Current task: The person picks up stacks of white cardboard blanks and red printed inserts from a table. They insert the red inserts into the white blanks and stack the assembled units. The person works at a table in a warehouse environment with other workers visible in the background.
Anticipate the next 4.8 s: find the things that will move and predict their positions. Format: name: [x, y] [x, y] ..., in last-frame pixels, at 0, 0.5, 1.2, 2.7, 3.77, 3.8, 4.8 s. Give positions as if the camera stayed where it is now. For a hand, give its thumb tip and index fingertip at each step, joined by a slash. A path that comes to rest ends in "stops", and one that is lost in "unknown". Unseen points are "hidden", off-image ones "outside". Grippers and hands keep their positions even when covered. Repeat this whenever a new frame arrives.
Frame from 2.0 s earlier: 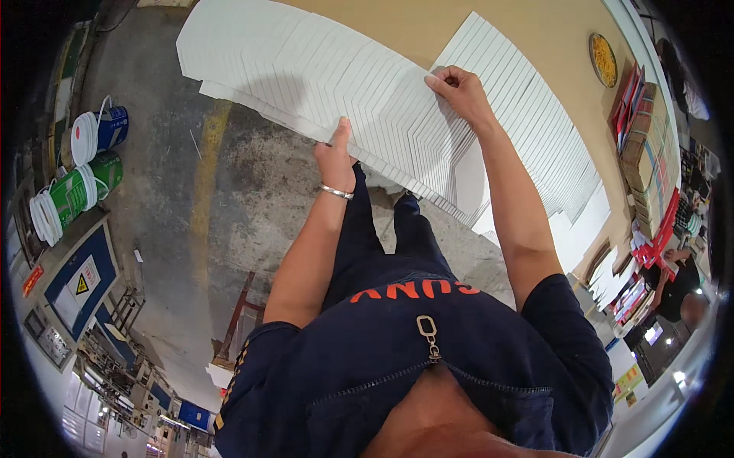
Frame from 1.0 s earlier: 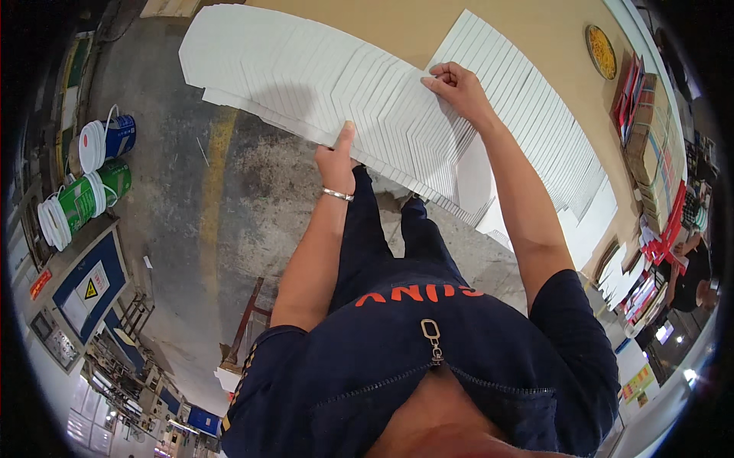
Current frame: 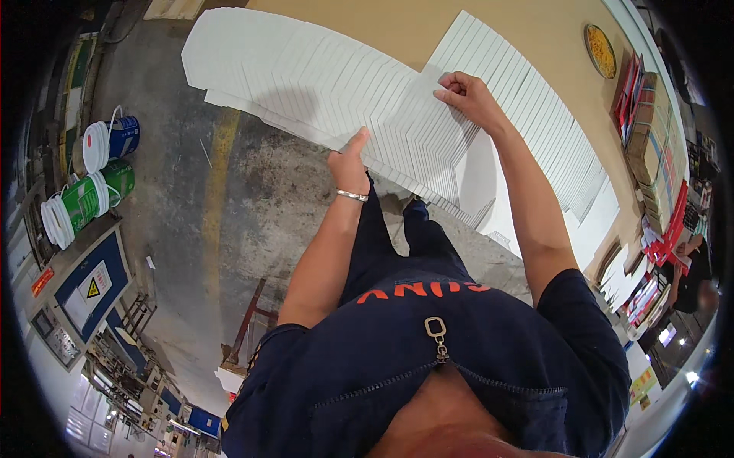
fanned stack of white cardboard blanks: [419, 126] [421, 129] [425, 131] [433, 139] [440, 142] [440, 143] [452, 149]
left hand: [363, 131]/[357, 128] [371, 136]/[362, 128] [377, 138]/[369, 132] [386, 142]/[367, 129] [394, 147]/[368, 134] [393, 148]/[367, 135] [400, 149]/[347, 139]
right hand: [437, 94]/[442, 88] [447, 98]/[453, 95] [452, 106]/[458, 100] [462, 107]/[471, 99] [467, 108]/[476, 98] [466, 108]/[475, 98] [477, 100]/[484, 98]

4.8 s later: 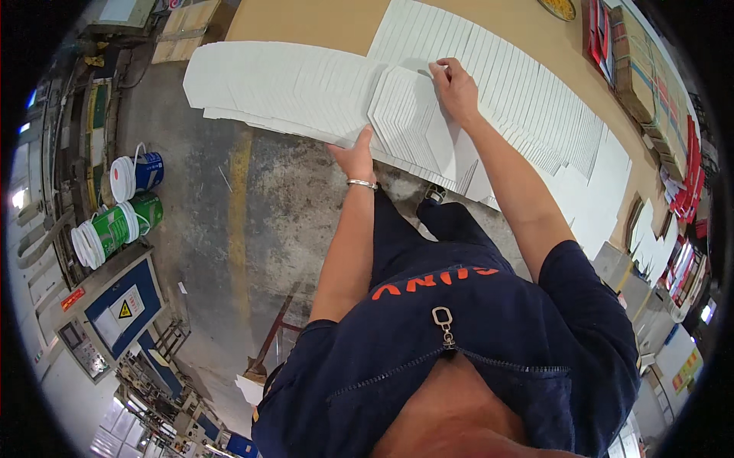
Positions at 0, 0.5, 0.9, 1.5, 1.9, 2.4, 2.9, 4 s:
fanned stack of white cardboard blanks: [422, 120] [488, 131] [493, 134] [535, 155] [537, 167] [514, 152] [542, 167] [535, 160]
left hand: [371, 128]/[328, 132] [355, 135]/[342, 111] [382, 146]/[380, 129] [366, 145]/[369, 132] [395, 178]/[405, 143] [431, 153]/[423, 140] [471, 166]/[451, 161] [453, 166]/[444, 160]
right hand: [432, 68]/[441, 67] [442, 64]/[442, 64] [444, 61]/[443, 62] [607, 201]/[626, 203] [572, 211]/[591, 193] stops

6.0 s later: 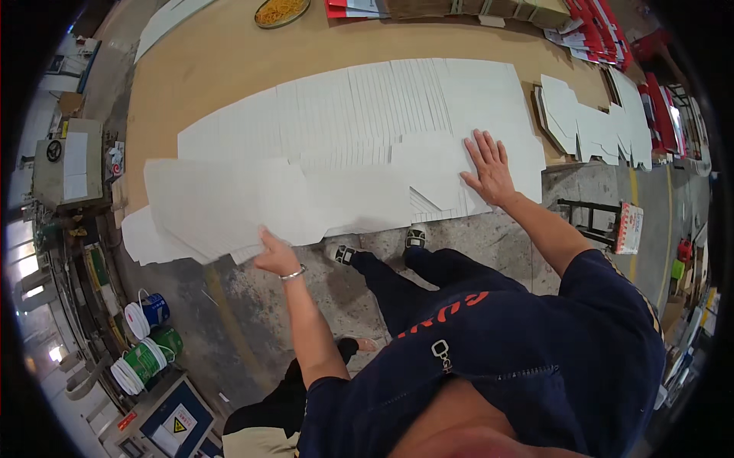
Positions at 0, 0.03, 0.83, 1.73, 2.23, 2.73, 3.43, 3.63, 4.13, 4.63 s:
fanned stack of white cardboard blanks: [344, 160] [344, 161] [343, 160] [310, 171] [264, 194] [251, 199] [203, 212] [199, 215] [195, 217] [195, 211]
left hand: [261, 229]/[253, 230] [264, 230]/[255, 231] [250, 225]/[251, 224] [244, 255]/[256, 246] [192, 246]/[197, 243] [188, 246]/[186, 247] [157, 258]/[158, 257] [155, 261]/[155, 260] [152, 261]/[153, 260] [149, 257]/[158, 252]

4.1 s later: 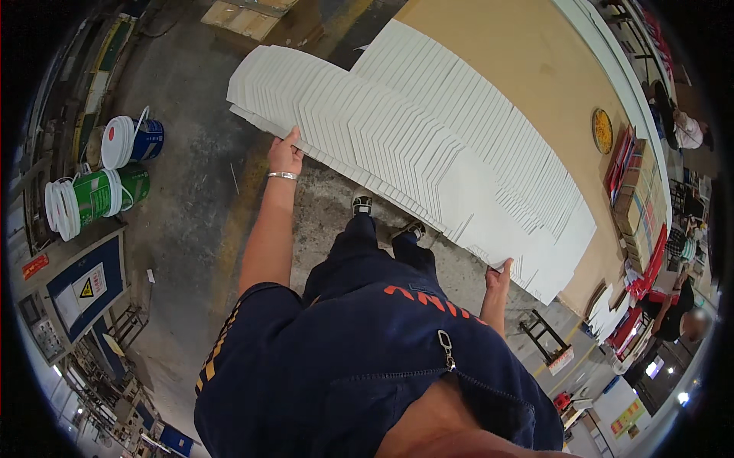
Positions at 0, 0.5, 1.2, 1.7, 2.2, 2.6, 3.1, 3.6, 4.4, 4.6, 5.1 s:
left hand: [296, 128]/[290, 125] [309, 126]/[312, 125] [342, 136]/[325, 147] [341, 135]/[322, 147] [340, 136]/[316, 138] [337, 138]/[316, 139] [339, 139]/[316, 140] [355, 146]/[331, 144] stops
right hand: [512, 258]/[507, 253] [516, 265]/[504, 262] [432, 119]/[439, 103] [416, 107]/[422, 101] [415, 109]/[422, 115] [415, 112]/[421, 117] [412, 111]/[420, 116] [425, 118]/[430, 120] [422, 119]/[426, 121] [422, 118]/[423, 117] [427, 124]/[429, 123]

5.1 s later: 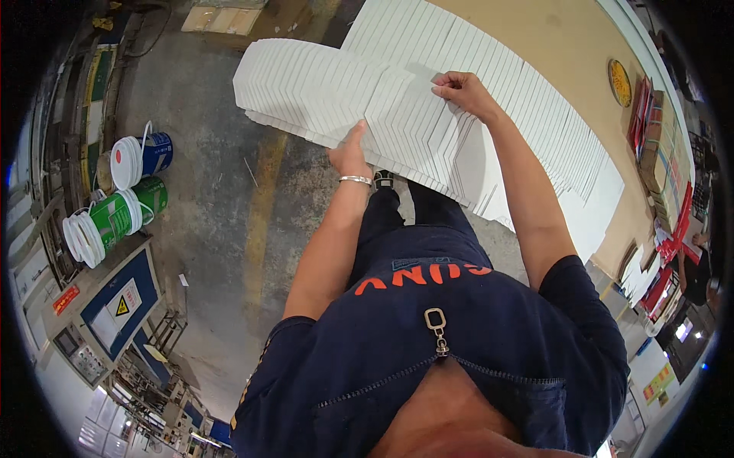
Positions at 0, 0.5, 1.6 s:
left hand: [364, 123]/[338, 127] [376, 133]/[366, 131] [369, 129]/[366, 130]

